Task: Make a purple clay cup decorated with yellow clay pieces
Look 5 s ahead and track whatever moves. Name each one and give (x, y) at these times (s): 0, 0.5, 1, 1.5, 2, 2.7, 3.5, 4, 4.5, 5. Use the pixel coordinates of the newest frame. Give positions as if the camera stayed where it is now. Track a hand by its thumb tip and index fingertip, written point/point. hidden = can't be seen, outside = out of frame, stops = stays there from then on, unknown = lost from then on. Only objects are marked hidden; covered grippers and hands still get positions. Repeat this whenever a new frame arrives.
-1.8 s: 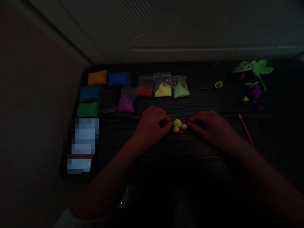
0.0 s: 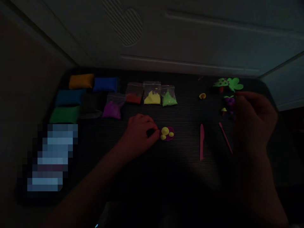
small yellow clay mushroom: (224, 111) (224, 111) (223, 111) (198, 114) (172, 129) (170, 130) (169, 130) (170, 130) (171, 129) (172, 127)
right hand: (239, 99)/(237, 94) (240, 98)/(238, 96) (223, 108)/(223, 110) (202, 115)/(199, 111) (176, 131)/(173, 130) (174, 132)/(170, 130) (174, 131)/(171, 128) (172, 131)/(170, 128) (174, 129)/(172, 126) (175, 129)/(173, 127)

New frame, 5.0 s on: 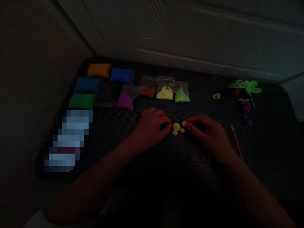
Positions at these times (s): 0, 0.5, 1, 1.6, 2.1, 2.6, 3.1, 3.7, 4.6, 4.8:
small yellow clay mushroom: (184, 124) (193, 119) (186, 125) (184, 124) (183, 123) (193, 117) (187, 123) (187, 123) (183, 125) (183, 125)
left hand: (172, 126)/(170, 126) (172, 125)/(171, 125) (182, 131)/(180, 125) (180, 129)/(179, 122) (179, 127)/(178, 124) (179, 130)/(180, 125) (179, 129)/(180, 125) stops
right hand: (187, 126)/(185, 123) (197, 120)/(195, 116) (190, 126)/(190, 122) (188, 127)/(187, 123) (187, 128)/(185, 121) (198, 120)/(195, 117) (191, 126)/(190, 123) (191, 126)/(189, 124) (187, 128)/(185, 127) (186, 127)/(185, 126)

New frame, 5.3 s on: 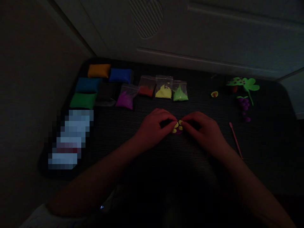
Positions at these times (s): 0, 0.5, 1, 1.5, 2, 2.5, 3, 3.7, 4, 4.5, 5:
yellow clay mushroom with red stem: (214, 94) (214, 94) (214, 94) (214, 94) (214, 94) (214, 94) (214, 94) (214, 94) (213, 95) (204, 112) (178, 132)
right hand: (184, 125)/(182, 122) (182, 125)/(181, 123) (183, 124)/(181, 123) (184, 125)/(182, 121) (183, 124)/(180, 122) (183, 124)/(180, 118) (183, 124)/(179, 121) (221, 88)/(216, 90) (213, 92)/(212, 95) (208, 114)/(209, 107) (187, 137)/(184, 131)

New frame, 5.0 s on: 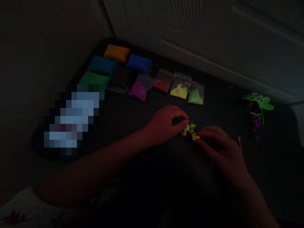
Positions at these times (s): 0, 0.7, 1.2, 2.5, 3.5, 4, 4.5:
purple clay base with yellow mushrooms: (188, 131) (187, 131) (187, 131) (188, 130) (187, 131) (189, 126) (190, 121)
small yellow clay mushroom: (193, 127) (193, 127) (193, 127) (194, 126) (192, 127) (195, 122) (198, 120)
yellow clay mushroom with red stem: (195, 136) (188, 132) (190, 134) (207, 132) (212, 128) (215, 127) (225, 125)
left hand: (188, 122)/(189, 122) (187, 122)/(189, 122) (183, 115)/(185, 115) (197, 135)/(197, 131) (185, 143)/(199, 112) (189, 136)/(196, 101) (191, 132)/(186, 96)
right hand: (198, 142)/(196, 136) (193, 143)/(189, 137) (195, 143)/(195, 135) (203, 139)/(205, 133) (211, 134)/(210, 128) (213, 134)/(214, 128) (219, 131)/(220, 124)

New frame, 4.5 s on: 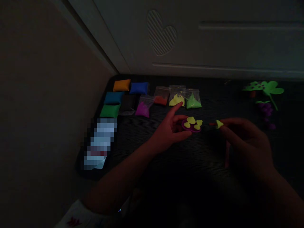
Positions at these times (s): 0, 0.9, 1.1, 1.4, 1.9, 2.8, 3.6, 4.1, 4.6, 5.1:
purple clay base with yellow mushrooms: (192, 125) (196, 108) (238, 74) (283, 17) hidden hidden hidden hidden hidden hidden
small yellow clay mushroom: (199, 122) (206, 103) (263, 59) hidden hidden hidden hidden hidden hidden hidden
yellow clay mushroom with red stem: (218, 124) (252, 99) hidden hidden hidden hidden hidden hidden hidden hidden
left hand: (192, 135)/(182, 104) (203, 115)/(185, 82) (274, 74)/(231, 8) unknown
right hand: (220, 129)/(220, 122) (262, 107)/(256, 98) unknown

